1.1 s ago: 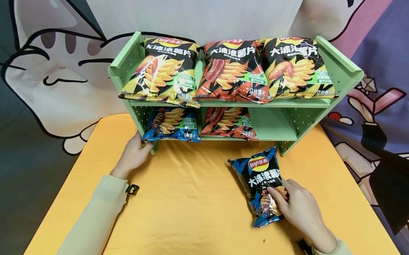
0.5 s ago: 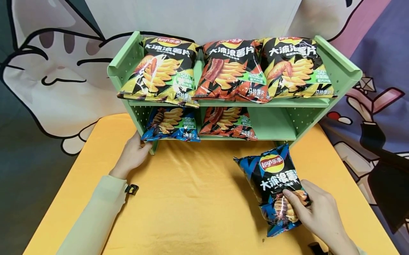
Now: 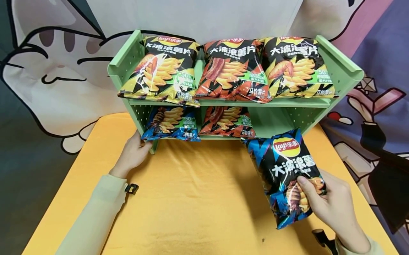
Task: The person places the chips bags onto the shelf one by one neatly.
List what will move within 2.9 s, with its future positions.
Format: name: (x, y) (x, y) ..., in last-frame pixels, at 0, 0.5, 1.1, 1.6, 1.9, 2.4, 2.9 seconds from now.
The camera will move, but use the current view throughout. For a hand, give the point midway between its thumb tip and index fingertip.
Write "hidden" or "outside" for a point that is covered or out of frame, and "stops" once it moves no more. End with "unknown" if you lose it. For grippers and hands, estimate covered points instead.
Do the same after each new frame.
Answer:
blue and black Lay's chips bag: (289, 177) (294, 150) (290, 132) (278, 124) (271, 123) (265, 122) (264, 121)
right hand: (302, 179) (314, 160) (303, 136) (290, 120) (285, 119) (276, 117) (277, 106)

